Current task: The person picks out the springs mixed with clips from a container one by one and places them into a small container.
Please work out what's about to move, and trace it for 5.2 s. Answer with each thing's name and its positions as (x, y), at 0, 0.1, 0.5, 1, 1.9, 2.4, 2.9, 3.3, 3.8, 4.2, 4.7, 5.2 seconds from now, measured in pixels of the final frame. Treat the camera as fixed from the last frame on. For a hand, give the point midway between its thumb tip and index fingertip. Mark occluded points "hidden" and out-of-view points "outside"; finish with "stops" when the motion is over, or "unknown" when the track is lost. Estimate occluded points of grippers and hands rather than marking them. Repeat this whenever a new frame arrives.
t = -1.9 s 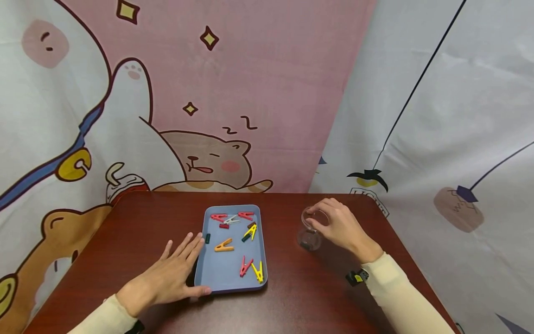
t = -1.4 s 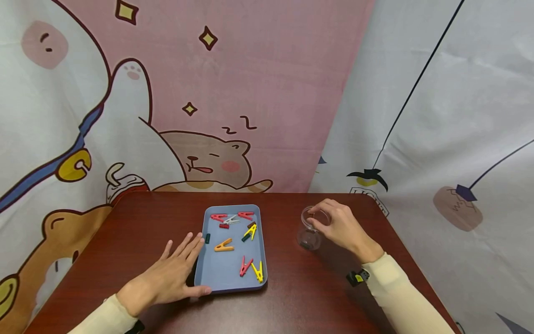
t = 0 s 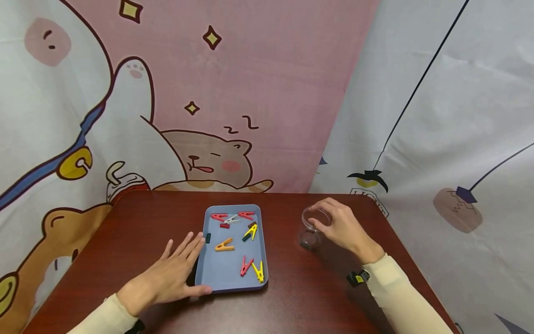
right hand: (316, 217) (316, 216) (310, 215) (296, 213) (258, 218) (241, 220) (230, 224) (225, 226) (217, 234) (216, 239) stops

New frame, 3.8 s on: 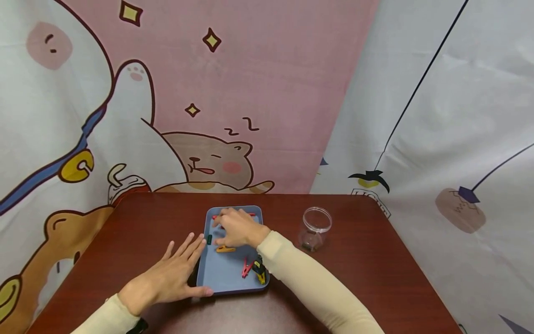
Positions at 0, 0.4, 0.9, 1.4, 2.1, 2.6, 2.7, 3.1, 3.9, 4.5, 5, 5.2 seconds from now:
dark green spring: (209, 239) (209, 239) (209, 239) (210, 237) (213, 236) (218, 233) (219, 233) (228, 232) (245, 228) (261, 223) (274, 220) (279, 219)
right hand: (218, 236) (217, 240) (215, 241) (215, 241) (218, 238) (223, 235) (224, 235) (232, 233) (250, 231) (267, 226) (280, 224) (286, 223)

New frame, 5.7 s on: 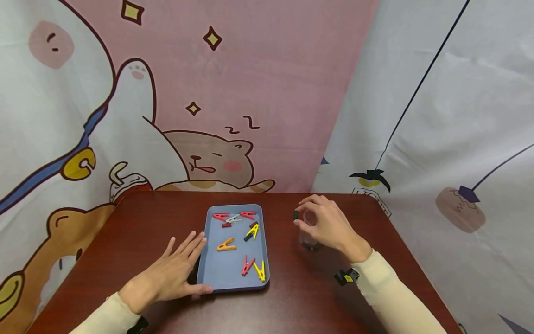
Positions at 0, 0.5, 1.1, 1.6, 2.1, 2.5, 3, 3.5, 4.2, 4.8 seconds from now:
dark green spring: (296, 214) (308, 213) (312, 214) hidden hidden hidden hidden hidden hidden hidden
right hand: (301, 219) (314, 216) (319, 218) (319, 214) (319, 215) (318, 215) (305, 214) (281, 217) (255, 218) (242, 218)

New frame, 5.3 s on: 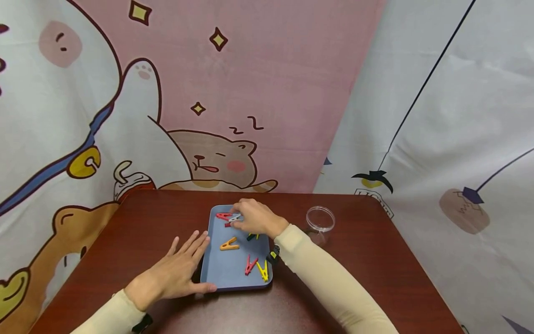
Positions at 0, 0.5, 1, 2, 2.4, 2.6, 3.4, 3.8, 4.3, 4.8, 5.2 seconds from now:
red spring: (228, 225) (228, 225) (228, 225) (228, 226) (228, 226) (230, 224) (241, 222) (247, 222) (256, 221) (271, 220) (286, 217)
right hand: (236, 220) (233, 224) (233, 226) (233, 231) (233, 227) (233, 225) (243, 225) (248, 225) (260, 226) (276, 224) (290, 220)

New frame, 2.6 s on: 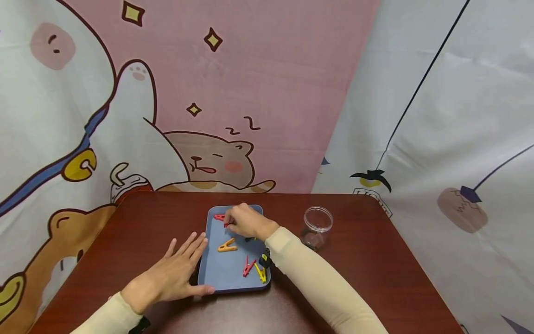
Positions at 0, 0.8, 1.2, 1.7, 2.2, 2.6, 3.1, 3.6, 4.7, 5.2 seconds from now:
red spring: (227, 225) (238, 223) (244, 223) (253, 223) (269, 221) (283, 218) (299, 214) (314, 213) (308, 244) (308, 244)
right hand: (231, 226) (241, 226) (246, 226) (257, 227) (273, 225) (287, 221) (303, 218) (319, 216) stops

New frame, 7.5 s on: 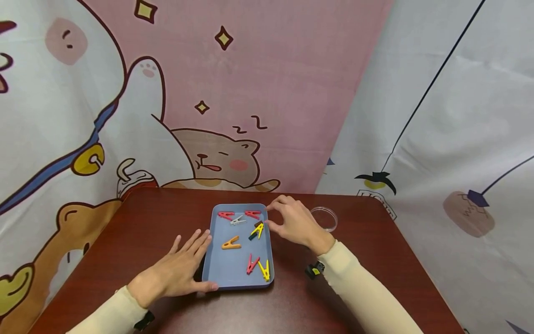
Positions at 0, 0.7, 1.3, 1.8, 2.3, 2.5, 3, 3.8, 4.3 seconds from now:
brown spring: (258, 224) hidden hidden hidden hidden hidden hidden (257, 214) (257, 211)
right hand: (271, 218) (261, 217) (261, 219) (262, 223) (261, 221) (260, 222) (261, 222) (262, 220) (260, 216)

